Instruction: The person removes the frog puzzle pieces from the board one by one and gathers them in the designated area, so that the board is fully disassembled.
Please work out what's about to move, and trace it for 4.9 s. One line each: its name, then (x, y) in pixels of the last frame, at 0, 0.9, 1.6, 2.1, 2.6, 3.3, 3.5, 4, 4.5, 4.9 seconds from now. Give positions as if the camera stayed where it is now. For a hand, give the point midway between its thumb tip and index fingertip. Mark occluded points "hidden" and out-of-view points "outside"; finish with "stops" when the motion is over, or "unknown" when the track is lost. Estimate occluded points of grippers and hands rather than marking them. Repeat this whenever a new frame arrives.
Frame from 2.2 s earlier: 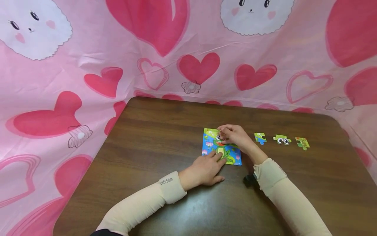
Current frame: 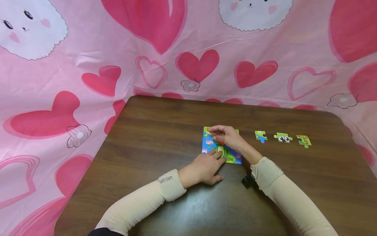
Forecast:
blue puzzle piece with pink lotus: (209, 142) (209, 142) (225, 128) (246, 128) (266, 131) (267, 147) (267, 150) (265, 152) stops
right hand: (211, 134) (211, 138) (226, 124) (246, 121) (267, 125) (268, 141) (267, 143) (266, 146) (267, 145) (270, 144)

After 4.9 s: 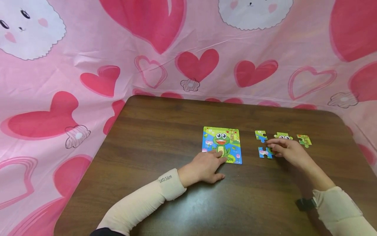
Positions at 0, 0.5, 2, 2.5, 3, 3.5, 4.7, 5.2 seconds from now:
right hand: (270, 144) (275, 144) (238, 128) (226, 129) (224, 128) (222, 129) (220, 138) (224, 131)

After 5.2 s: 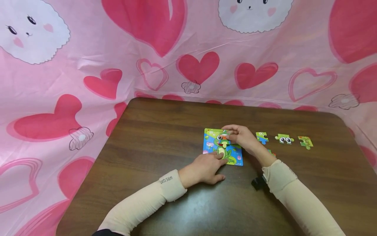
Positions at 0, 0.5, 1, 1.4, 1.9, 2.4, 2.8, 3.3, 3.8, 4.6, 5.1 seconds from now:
puzzle piece with frog mouth and belly: (224, 139) (237, 135) (257, 135) (272, 138) (287, 146) (293, 153) (288, 156) stops
right hand: (225, 133) (238, 128) (258, 127) (274, 131) (290, 139) (296, 147) (291, 149) (293, 147) (294, 144) (263, 131) (247, 130)

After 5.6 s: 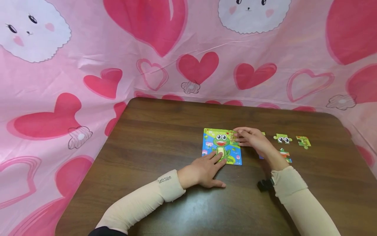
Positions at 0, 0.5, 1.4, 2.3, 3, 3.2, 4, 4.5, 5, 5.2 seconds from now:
blue and green puzzle edge piece: (234, 146) (234, 146) (233, 145) (250, 137) (283, 140) (293, 143) (303, 155) (302, 156) stops
right hand: (237, 131) (234, 132) (230, 142) (250, 131) (283, 135) (292, 137) (301, 152) (300, 151) (305, 150) (308, 149)

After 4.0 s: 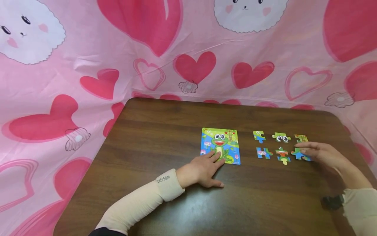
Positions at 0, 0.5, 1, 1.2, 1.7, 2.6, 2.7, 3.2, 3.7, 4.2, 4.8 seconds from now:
right hand: (299, 150) (299, 149) (304, 148) (306, 148) (302, 142) (268, 132) (262, 132) (237, 131) (217, 135) (212, 142) (209, 143)

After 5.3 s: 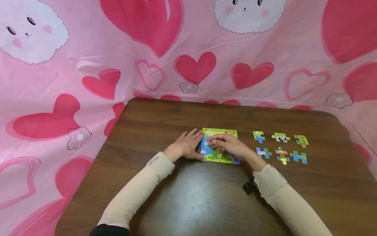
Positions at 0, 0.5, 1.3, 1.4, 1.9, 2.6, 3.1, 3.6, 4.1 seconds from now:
blue corner puzzle piece with lily pad: (207, 155) (207, 155) (207, 153) (207, 153) (207, 152) (232, 146) (256, 152) (269, 165) (268, 170)
right hand: (210, 142) (210, 142) (211, 144) (210, 144) (210, 145) (232, 138) (257, 144) (271, 155) (268, 160)

